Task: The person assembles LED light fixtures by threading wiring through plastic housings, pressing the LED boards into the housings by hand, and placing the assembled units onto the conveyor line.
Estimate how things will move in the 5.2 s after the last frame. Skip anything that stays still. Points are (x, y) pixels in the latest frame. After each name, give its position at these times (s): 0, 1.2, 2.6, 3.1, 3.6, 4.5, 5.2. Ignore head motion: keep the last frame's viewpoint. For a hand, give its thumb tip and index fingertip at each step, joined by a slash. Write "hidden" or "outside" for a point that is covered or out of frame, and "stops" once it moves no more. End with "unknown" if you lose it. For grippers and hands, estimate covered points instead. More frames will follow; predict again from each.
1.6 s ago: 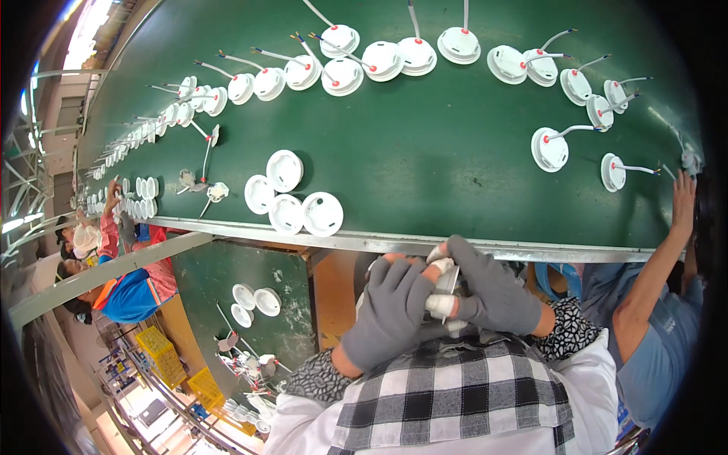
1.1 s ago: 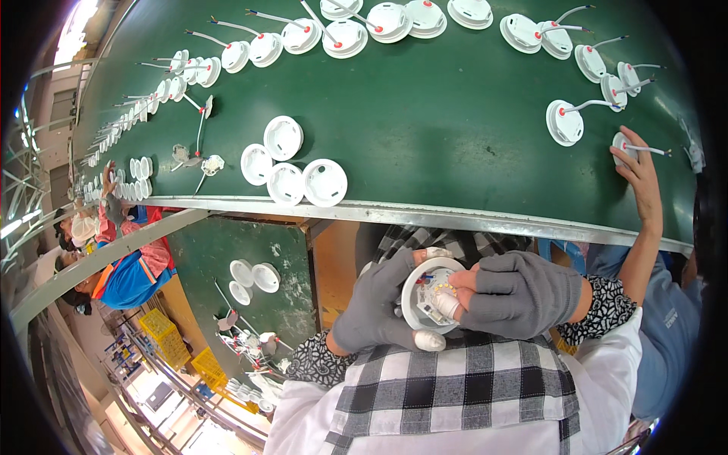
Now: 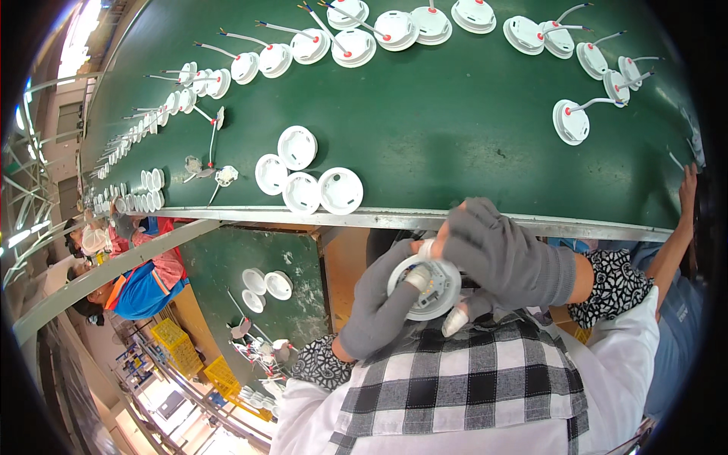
white LED fixture with cable: (424, 287) (423, 273) (444, 63) stops
round white plastic housing: (297, 148) (297, 148) (297, 148) (297, 148) (297, 148) (304, 150) (446, 236)
LED board with white cable: (226, 175) (226, 175) (221, 173) (429, 228) (457, 236) (514, 130) (457, 179)
left hand: (414, 278)/(424, 249) (440, 315)/(424, 242) (232, 175)/(233, 174) (385, 230)/(393, 208) (412, 253)/(421, 265) (292, 137)/(297, 120) (444, 286)/(438, 195)
right hand: (458, 293)/(444, 259) (426, 278)/(424, 269) (520, 138)/(519, 104) (438, 212)/(429, 219) (457, 232)/(455, 236) (522, 119)/(506, 119) (458, 178)/(449, 167)

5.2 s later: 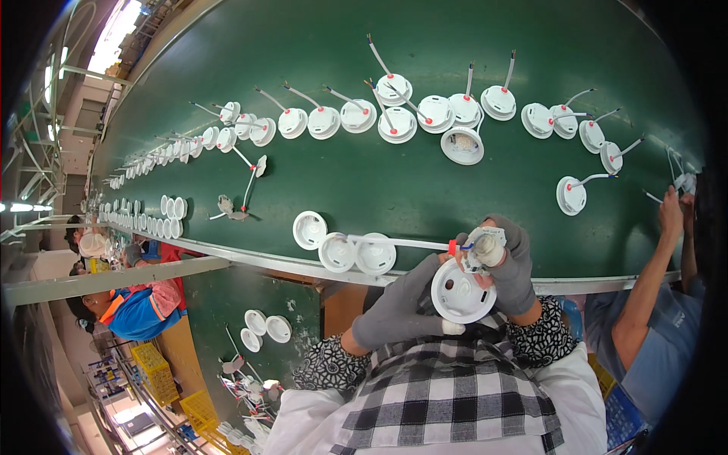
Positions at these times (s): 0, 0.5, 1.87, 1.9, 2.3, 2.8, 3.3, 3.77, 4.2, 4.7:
round white plastic housing: (463, 291) (447, 305) (412, 305) (411, 302) (406, 310) (413, 319) (442, 342) (451, 357) (444, 319) (407, 338)
LED board with white cable: (483, 248) (473, 269) (416, 307) (414, 303) (416, 312) (421, 322) hidden hidden hidden (403, 334)
left hand: (461, 330)/(457, 258) (447, 333)/(430, 271) (414, 319)/(389, 276) (413, 320)/(389, 275) (382, 318)/(389, 299) (381, 327)/(394, 316) (396, 346)/(387, 350) (399, 331)/(392, 365) (418, 332)/(385, 278) (418, 378)/(412, 307)
right hand: (478, 246)/(471, 237) (464, 272)/(462, 272) (406, 331)/(421, 270) (404, 334)/(420, 268) (405, 343)/(419, 272) (408, 356)/(426, 285) (437, 368)/(433, 318) (443, 386)/(435, 340) (422, 342)/(436, 304) (436, 353)/(417, 342)

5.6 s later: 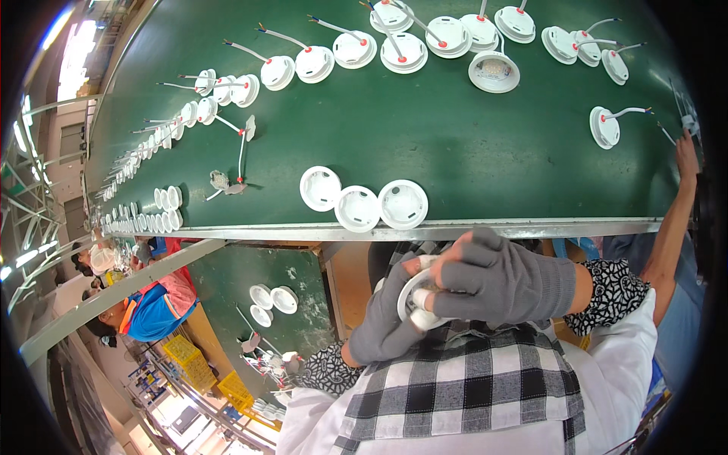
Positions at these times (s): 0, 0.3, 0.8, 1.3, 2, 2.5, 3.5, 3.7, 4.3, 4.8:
round white plastic housing: (424, 298) (409, 296) (424, 285) (411, 276) (409, 280) (410, 281) (536, 101) (544, 93) stops
LED board with white cable: (425, 299) (413, 296) (422, 289) (408, 280) (409, 280) (407, 282) hidden hidden hidden hidden
LED board with white cable: (250, 129) (250, 129) (250, 129) (250, 129) (250, 129) (250, 129) (253, 127) (245, 116) (408, 211) (474, 190)
left hand: (431, 317)/(428, 260) (416, 289)/(422, 263) (449, 328)/(420, 251) (446, 310)/(399, 243) (433, 318)/(409, 244) (438, 313)/(403, 246) (238, 132)/(235, 114) (230, 135)/(228, 130) (375, 252)/(393, 252) (370, 279)/(372, 262)
right hand: (459, 309)/(435, 305) (437, 303)/(427, 248) (418, 289)/(409, 263) (417, 280)/(403, 245) (408, 283)/(395, 253) (408, 276)/(388, 252) (565, 136)/(566, 100) (558, 158)/(569, 120) (403, 211)/(398, 221) (469, 192)/(464, 200)

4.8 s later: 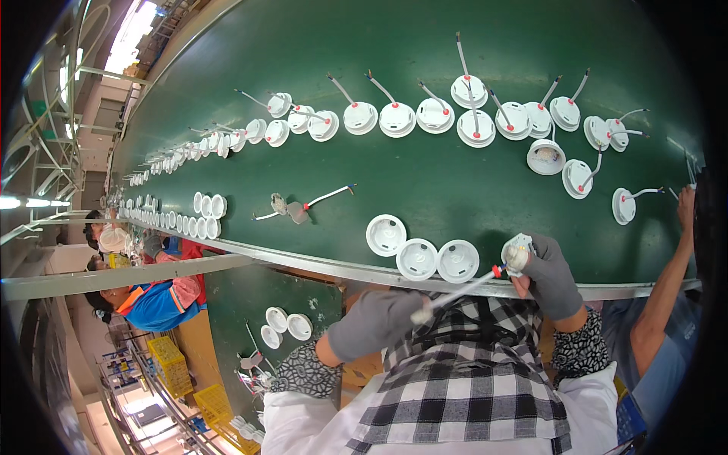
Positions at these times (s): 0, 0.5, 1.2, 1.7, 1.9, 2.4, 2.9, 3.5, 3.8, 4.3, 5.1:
round white plastic housing: (386, 235) (386, 223) (479, 298) (405, 272) (399, 274) (420, 288) (416, 294) (415, 309) (420, 315) (448, 341) (457, 343)
LED board with white cable: (516, 255) (535, 226) (511, 260) (548, 286) (526, 300) (451, 303) (423, 296) (425, 313) (430, 319) hidden hidden
left hand: (417, 319)/(422, 305) (371, 225)/(377, 207) (461, 330)/(466, 268) (435, 295)/(379, 256) (428, 293)/(368, 261) (429, 300)/(391, 271) (430, 312)/(392, 274) (394, 317)/(399, 302) (394, 325)/(404, 315) (415, 345)/(412, 333) (413, 326)/(403, 328)
right hand: (512, 255)/(507, 262) (540, 217)/(518, 218) (507, 256)/(503, 245) (551, 290)/(542, 284) (529, 308)/(525, 298) (451, 328)/(459, 306) (422, 324)/(426, 282) (414, 340)/(431, 268) (414, 361)/(431, 283) (444, 366)/(441, 320) (445, 364)/(448, 321)

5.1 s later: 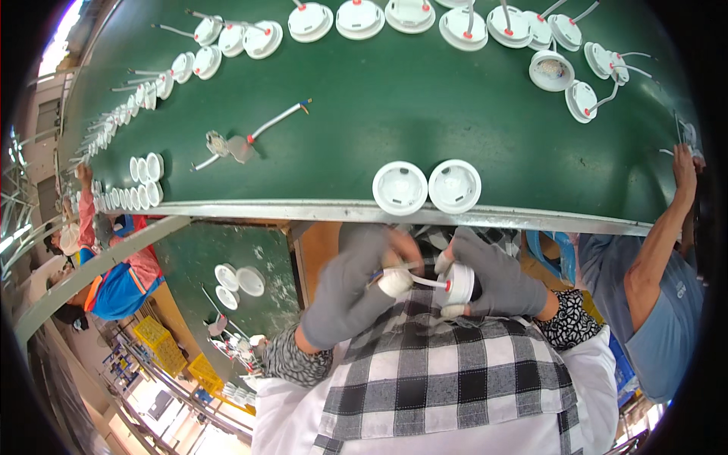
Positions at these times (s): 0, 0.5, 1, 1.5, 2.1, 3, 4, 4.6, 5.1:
round white plastic housing: (457, 286) (415, 289) (406, 293) (393, 276) (398, 274) (386, 271) (372, 252) (375, 261) (370, 278)
LED board with white cable: hidden (412, 290) (404, 299) (393, 278) (398, 275) (384, 273) (372, 255) (374, 263) (370, 280)
left hand: (413, 279)/(396, 280) (430, 342)/(419, 247) (424, 343)/(412, 250) (420, 323)/(390, 234) (421, 318)/(400, 230) (391, 303)/(388, 231) (391, 329)/(372, 209) (390, 326)/(375, 217) (374, 341)/(391, 237)
right hand: (447, 312)/(444, 260) (456, 311)/(441, 280) (443, 325)/(433, 315) (437, 306)/(414, 299) (430, 296)/(413, 268) (401, 276)/(388, 261) (421, 276)/(407, 246) (407, 304)/(394, 283) (416, 312)/(393, 303)

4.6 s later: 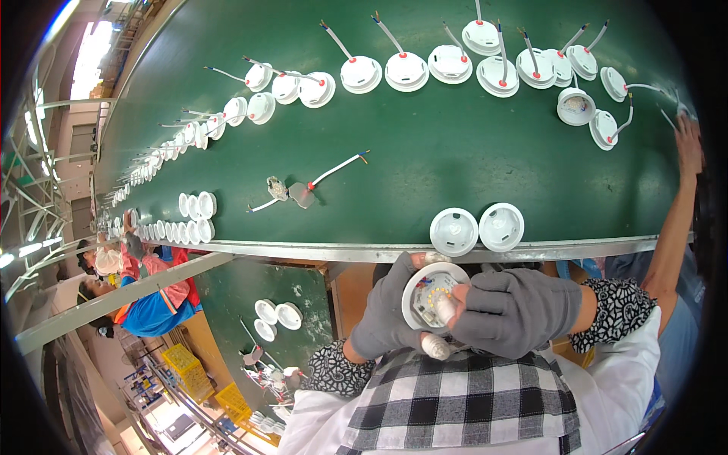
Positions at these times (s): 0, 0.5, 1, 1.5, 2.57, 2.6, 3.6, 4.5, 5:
round white plastic housing: (437, 298) (432, 312) (434, 303) (415, 297) (409, 301) (409, 302) (408, 312) (496, 247) (516, 134)
LED board with white cable: (436, 299) (432, 315) (433, 301) (414, 297) (406, 301) (406, 302) (405, 311) hidden hidden
left hand: (450, 353)/(433, 259) (436, 367)/(448, 276) (429, 316)/(443, 264) (415, 296)/(422, 267) (419, 343)/(413, 264) (419, 346)/(413, 266) (427, 348)/(407, 278) (391, 292)/(328, 209) (428, 237)/(412, 185)
right hand: (464, 334)/(455, 316) (470, 341)/(453, 333) (464, 304)/(437, 254) (433, 308)/(423, 291) (418, 309)/(410, 277) (419, 310)/(411, 277) (412, 303)/(411, 291) (494, 255)/(486, 225) (530, 211)/(559, 166)

